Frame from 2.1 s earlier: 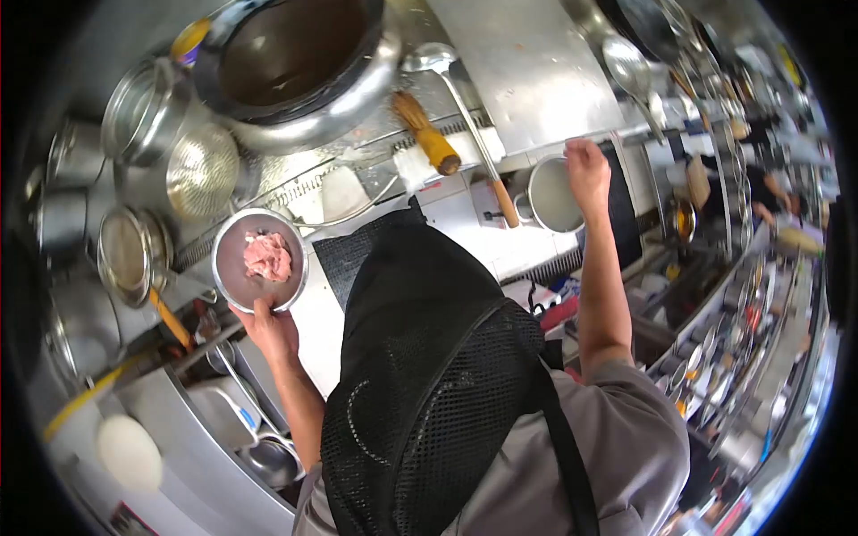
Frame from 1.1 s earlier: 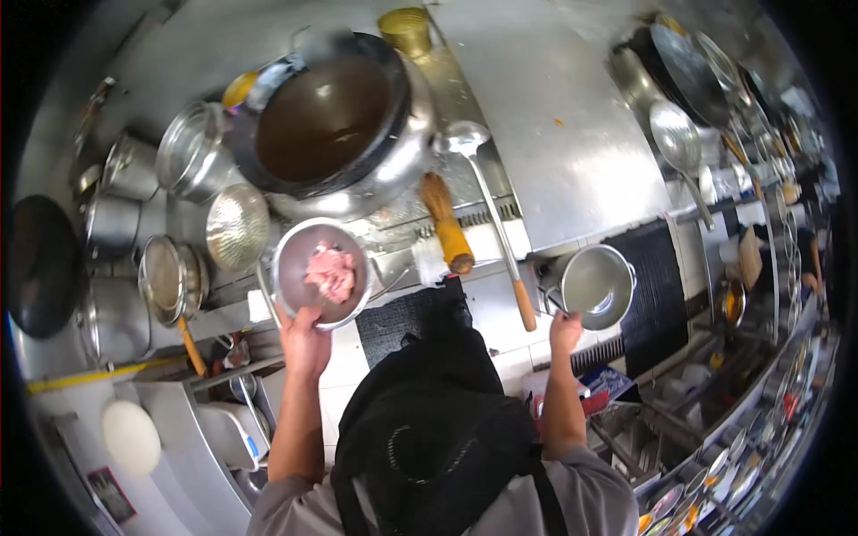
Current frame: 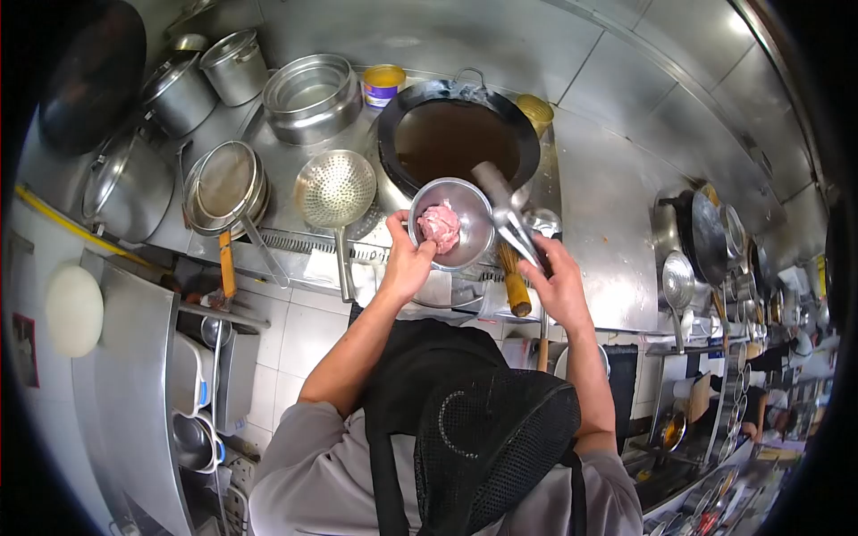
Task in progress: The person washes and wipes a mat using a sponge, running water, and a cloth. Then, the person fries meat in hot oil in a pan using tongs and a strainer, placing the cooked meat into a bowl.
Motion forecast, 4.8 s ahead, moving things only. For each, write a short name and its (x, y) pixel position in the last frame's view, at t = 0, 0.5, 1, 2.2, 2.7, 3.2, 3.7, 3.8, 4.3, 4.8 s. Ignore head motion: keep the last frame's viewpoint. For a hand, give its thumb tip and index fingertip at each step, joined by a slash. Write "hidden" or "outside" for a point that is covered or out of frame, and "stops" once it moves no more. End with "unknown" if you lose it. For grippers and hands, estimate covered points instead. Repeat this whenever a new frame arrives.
small steel bowl: (450, 222) (447, 198) (438, 196) (370, 228) (400, 205) (396, 205) (380, 226) stops
metal tongs: (511, 218) (502, 204) (510, 172) (412, 229) (449, 196) (499, 145) (527, 127) (531, 117) (407, 229) (435, 188)
meat pieces: (438, 228) (438, 200) (437, 194) (362, 231) (398, 210) (399, 213) (384, 233) (379, 235) (369, 246) (385, 240)
left hand: (429, 239)/(410, 210) (427, 212)/(409, 187) (419, 210)/(398, 193) (355, 244)/(333, 234) (384, 223)/(364, 210) (385, 218)/(364, 210) (369, 244)/(347, 235) (362, 247)/(341, 238) (359, 252)/(336, 234) (365, 246)/(342, 235)
right hand: (525, 260)/(535, 236) (533, 222)/(532, 204) (544, 185)/(542, 172) (443, 241)/(448, 211) (482, 208)/(487, 194) (528, 162)/(535, 153) (539, 143)/(553, 135) (547, 141)/(560, 135) (442, 238)/(458, 224) (468, 202)/(476, 193)

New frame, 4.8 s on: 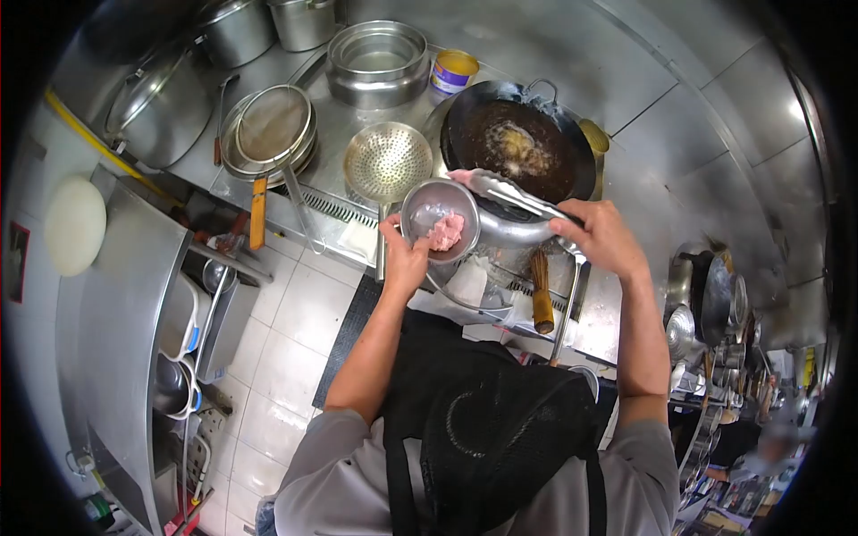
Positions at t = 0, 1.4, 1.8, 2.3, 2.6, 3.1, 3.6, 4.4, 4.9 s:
small steel bowl: (440, 221) (446, 205) (444, 213) (440, 210) (435, 204) (430, 199) (424, 210) (428, 207) (446, 199)
metal tongs: (523, 200) (521, 198) (578, 183) (592, 147) (594, 139) (492, 199) (524, 147) (480, 214) (563, 192)
meat pieces: (445, 232) (455, 216) (448, 227) (444, 225) (440, 219) (436, 211) (430, 227) (430, 220) (528, 166)
left hand: (424, 234)/(400, 215) (428, 222)/(408, 205) (430, 228)/(406, 212) (424, 226)/(397, 209) (420, 218)/(397, 204) (415, 216)/(393, 200) (413, 222)/(389, 214) (406, 227)/(388, 202) (428, 218)/(411, 201)
right hand: (553, 223)/(558, 215) (553, 215)/(557, 208) (595, 197)/(602, 194) (601, 164)/(616, 166) (603, 159)/(615, 158) (521, 214)/(527, 208) (540, 159)/(554, 157) (508, 225)/(518, 218) (584, 205)/(591, 199)

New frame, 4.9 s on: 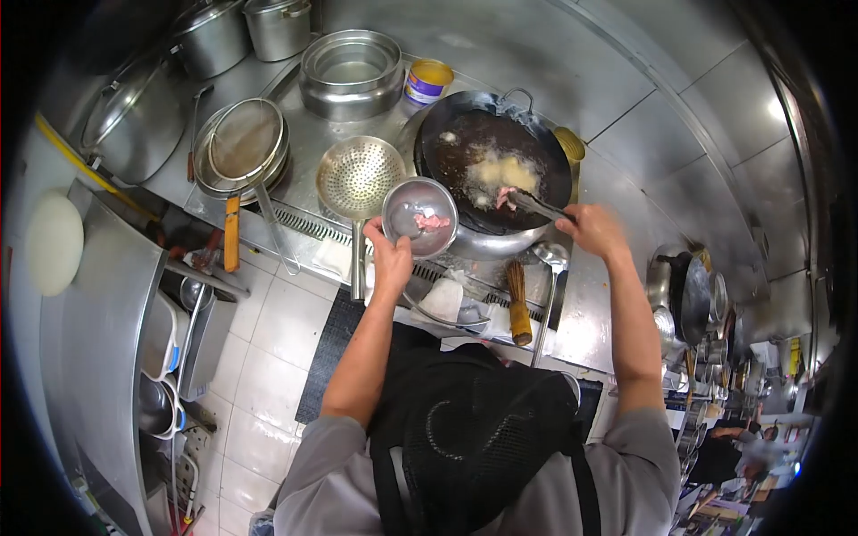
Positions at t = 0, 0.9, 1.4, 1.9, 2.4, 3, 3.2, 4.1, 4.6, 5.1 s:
small steel bowl: (420, 217) (429, 213) (420, 205) (413, 187) (427, 126) (232, 338) (129, 381) hidden hidden hidden
metal tongs: (539, 206) (472, 229) (525, 155) (522, 138) (534, 133) (556, 225) (501, 241) (531, 429) (519, 409) hidden
left hand: (402, 237)/(384, 219) (408, 233)/(390, 208) (405, 220)/(386, 206) (394, 206)/(374, 188) (417, 138)/(396, 117) (225, 361)/(223, 348) (127, 393)/(134, 394) (291, 380)/(286, 383) (344, 366)/(338, 366) (255, 335)/(259, 336)
right hand: (560, 219)/(567, 213) (495, 245)/(505, 235) (541, 170)/(551, 165) (544, 159)/(553, 150) (543, 161)/(556, 151) (550, 260)/(565, 249) (501, 278)/(522, 260) (517, 444)/(533, 446) (512, 414)/(523, 417) (508, 427)/(515, 428)

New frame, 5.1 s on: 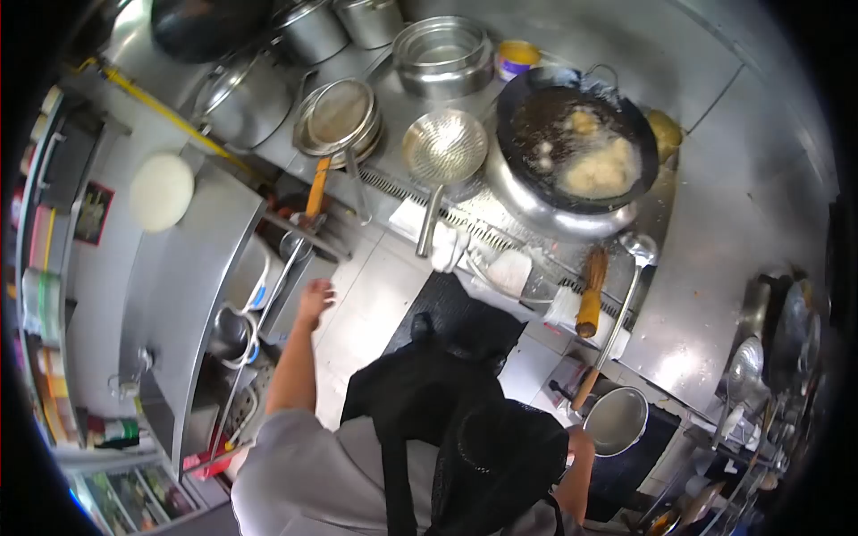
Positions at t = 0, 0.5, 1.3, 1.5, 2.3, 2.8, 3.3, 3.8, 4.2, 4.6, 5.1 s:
meat pieces: (599, 165) (599, 165) (599, 165) (599, 165) (574, 128) (596, 125) (578, 108) (563, 99) stops
wire skimmer with wooden handle: (337, 122) (339, 122) (543, 81) (570, 104) (554, 80) (545, 81) (560, 102) (544, 94) (546, 96) (539, 94) (538, 88)
fine mesh strainer with metal handle: (339, 111) (339, 111) (650, 156) (627, 145) (603, 97) (647, 131) (600, 105) (613, 90) (580, 94) (577, 94) (584, 97)
left hand: (324, 276)/(329, 279) (326, 183)/(325, 186) (470, 150)/(467, 136) (503, 171)/(500, 158) (513, 159)/(507, 149) (507, 159)/(501, 145) (548, 173)/(543, 169) (531, 168)/(522, 158) (525, 171)/(518, 162) (516, 170)/(510, 163) (508, 170)/(500, 160)
right hand: (551, 430)/(559, 434) (343, 190)/(361, 183) (591, 245)/(601, 245) (582, 224)/(579, 230) (600, 221)/(604, 223) (635, 229)/(636, 229) (613, 220)/(614, 221) (618, 221)/(619, 223) (609, 216)/(611, 220) stops

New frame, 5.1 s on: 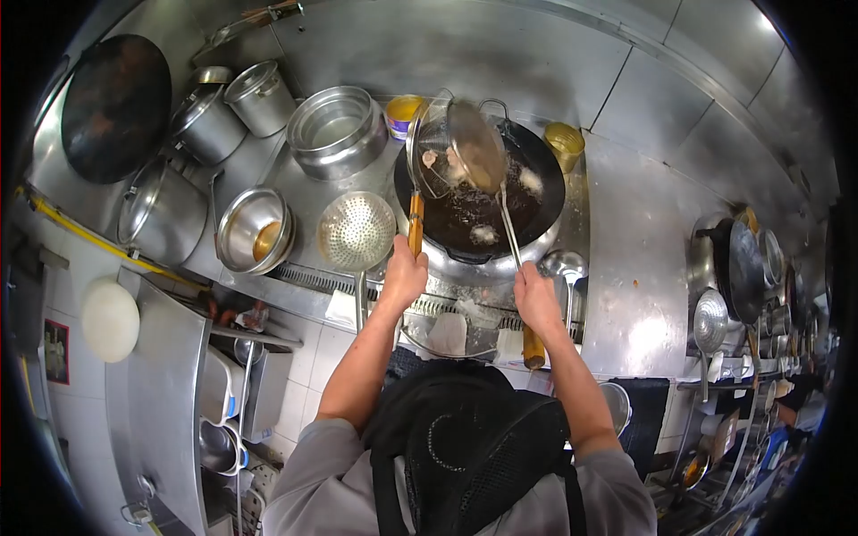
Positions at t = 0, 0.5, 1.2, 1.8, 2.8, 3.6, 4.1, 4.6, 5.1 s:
meat pieces: (453, 166) (438, 161) (463, 165) (463, 152) (483, 166) (442, 146) (413, 134) (443, 165) (472, 147)
wire skimmer with wooden handle: (430, 147) (425, 148) (430, 141) (430, 143) (430, 145) (429, 137) (403, 123) (432, 153) (458, 138)
fine mesh strainer with metal handle: (476, 146) (460, 136) (482, 136) (492, 149) (511, 162) (546, 167) (486, 211) (473, 122) (575, 101)
left hand: (418, 252)/(409, 243) (422, 249)/(414, 241) (415, 251)/(403, 241) (415, 253)/(404, 243) (429, 243)/(417, 235) (421, 248)/(421, 241) (408, 231)/(402, 229) (426, 253)/(422, 254) (439, 251)/(442, 247)
right hand: (522, 269)/(525, 270) (510, 269)/(513, 272) (514, 272)/(517, 273) (518, 274)/(520, 273) (527, 261)/(525, 266) (592, 268)/(593, 274) (552, 299)/(550, 305) (541, 268)/(545, 273) (573, 235)/(574, 241)

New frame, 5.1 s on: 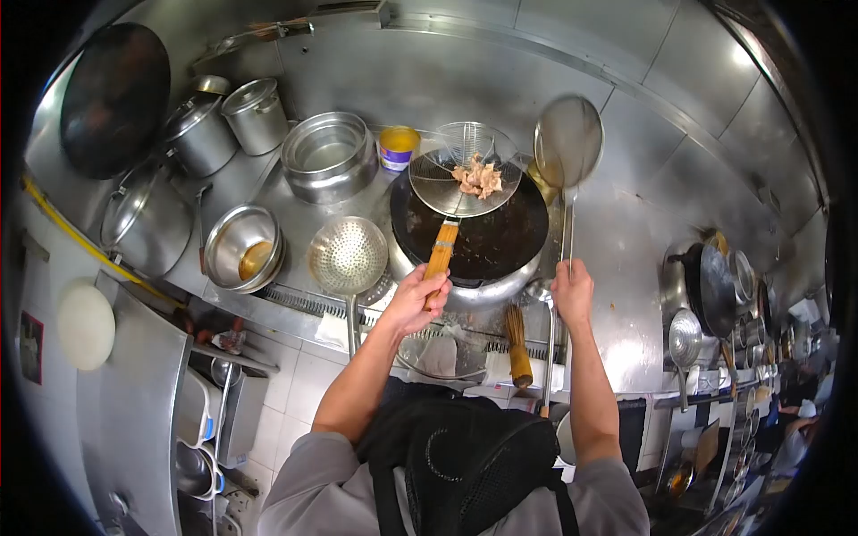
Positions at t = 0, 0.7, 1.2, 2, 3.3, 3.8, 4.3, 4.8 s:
meat pieces: (477, 178) (432, 143) (421, 160) outside outside stops
wire skimmer with wooden handle: (465, 169) (380, 125) (377, 147) outside hidden outside (236, 232) (244, 274)
fine mesh strainer with metal handle: (567, 141) (241, 244) (243, 257) (243, 257) (243, 257) (243, 257) (243, 257) hidden
left hand: (443, 272)/(445, 270) (387, 225)/(387, 228) (371, 244)/(371, 246) (423, 496)/(435, 486) outside outside (300, 300)/(303, 298) (307, 347)/(321, 348)
right hand: (562, 260)/(561, 265) (296, 298)/(303, 305) (393, 232)/(367, 240) outside outside outside/(464, 525) (366, 458)/(375, 445) (480, 533)/(489, 528)

